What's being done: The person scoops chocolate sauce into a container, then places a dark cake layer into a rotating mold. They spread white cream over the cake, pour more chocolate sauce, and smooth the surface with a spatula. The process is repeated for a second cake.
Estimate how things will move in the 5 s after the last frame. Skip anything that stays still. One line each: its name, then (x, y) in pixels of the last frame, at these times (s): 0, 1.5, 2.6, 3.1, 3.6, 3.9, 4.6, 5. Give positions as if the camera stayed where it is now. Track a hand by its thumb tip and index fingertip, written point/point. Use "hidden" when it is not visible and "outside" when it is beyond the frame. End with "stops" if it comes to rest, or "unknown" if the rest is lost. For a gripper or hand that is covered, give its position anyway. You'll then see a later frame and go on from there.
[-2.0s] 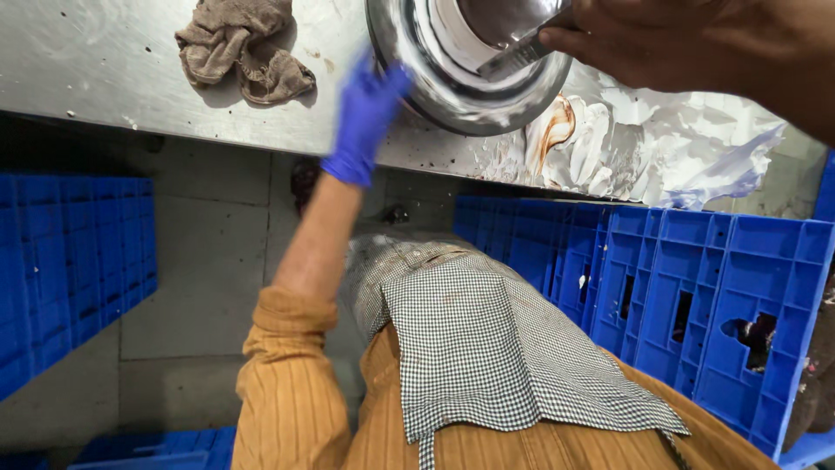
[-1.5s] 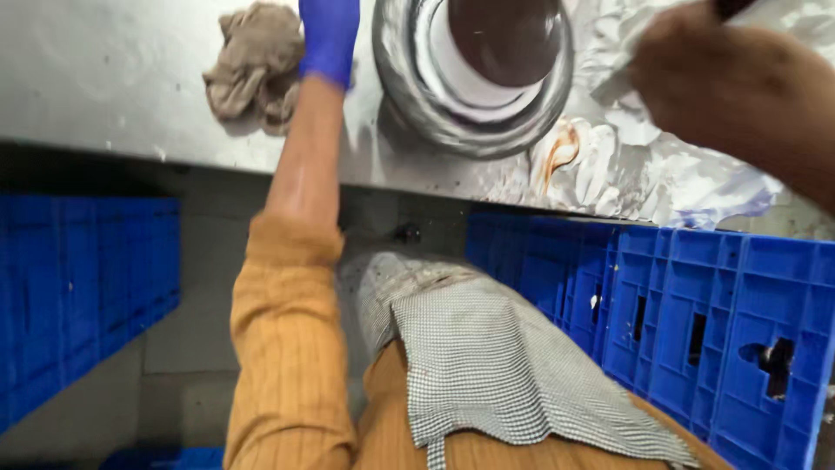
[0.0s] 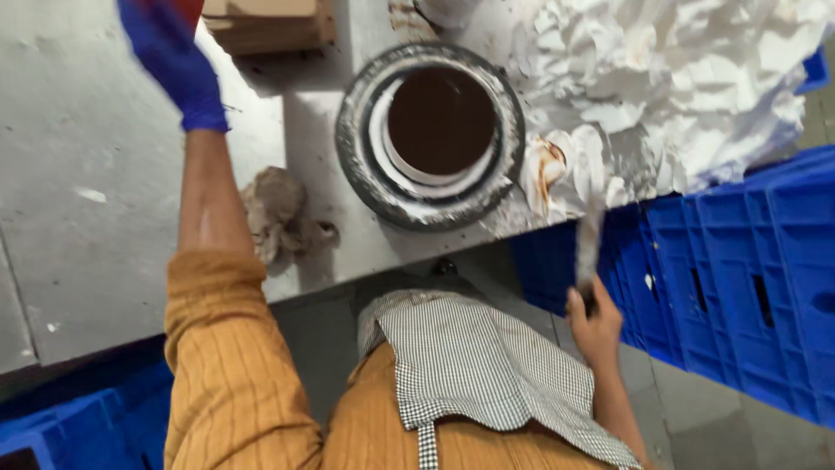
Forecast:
metal icing spatula with black handle: (590, 242) (241, 238) (269, 224) (475, 120) (519, 191) (499, 194) hidden hidden
white frosted cake with chocolate top: (438, 124) (133, 212) outside outside hidden hidden hidden hidden
red square cake board: (183, 10) (168, 256) outside outside hidden hidden hidden hidden
left hand: outside (251, 256)/(232, 234) (3, 254)/outside (340, 167)/(354, 150) (400, 184)/(390, 175) (468, 278)/(471, 255) (413, 237)/(421, 232) (528, 284)/(551, 266)
right hand: (571, 295)/(582, 274) (266, 251)/(238, 214) (302, 258)/(298, 237) (489, 218)/(496, 169) (586, 251)/(549, 211) (562, 255)/(525, 215) outside outside

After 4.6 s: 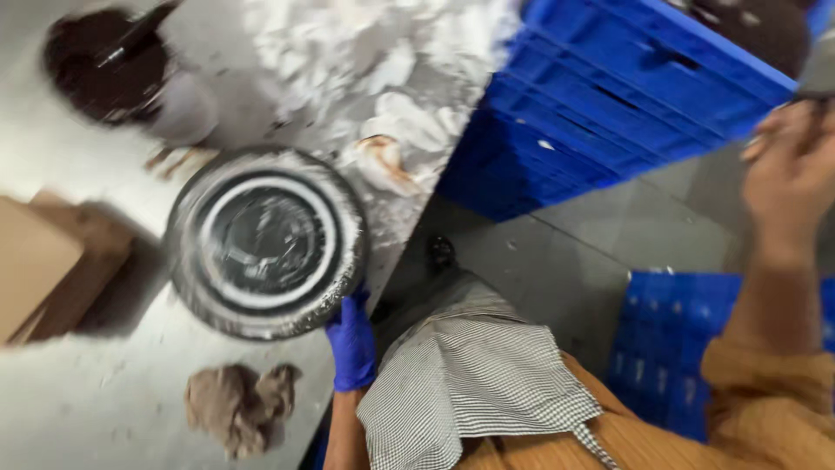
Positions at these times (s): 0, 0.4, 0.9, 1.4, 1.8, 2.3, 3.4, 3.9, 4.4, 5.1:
metal icing spatula with black handle: hidden hidden outside outside outside outside outside outside outside (802, 85)
dark cake layer with white cream blob: hidden (772, 40) (772, 40) (772, 40) (735, 65) (725, 67) (670, 92) (691, 82) (713, 69) (742, 49)
left hand: (349, 299)/(353, 286) (446, 261)/(450, 229) outside (734, 4)/outside (699, 60)/(655, 71) (692, 50)/(658, 68) (734, 87)/(711, 84) (739, 94)/(726, 97) (728, 91)/(743, 91) (752, 53)/(832, 12)
right hand: (778, 134)/(773, 132) outside outside outside outside outside outside outside outside outside

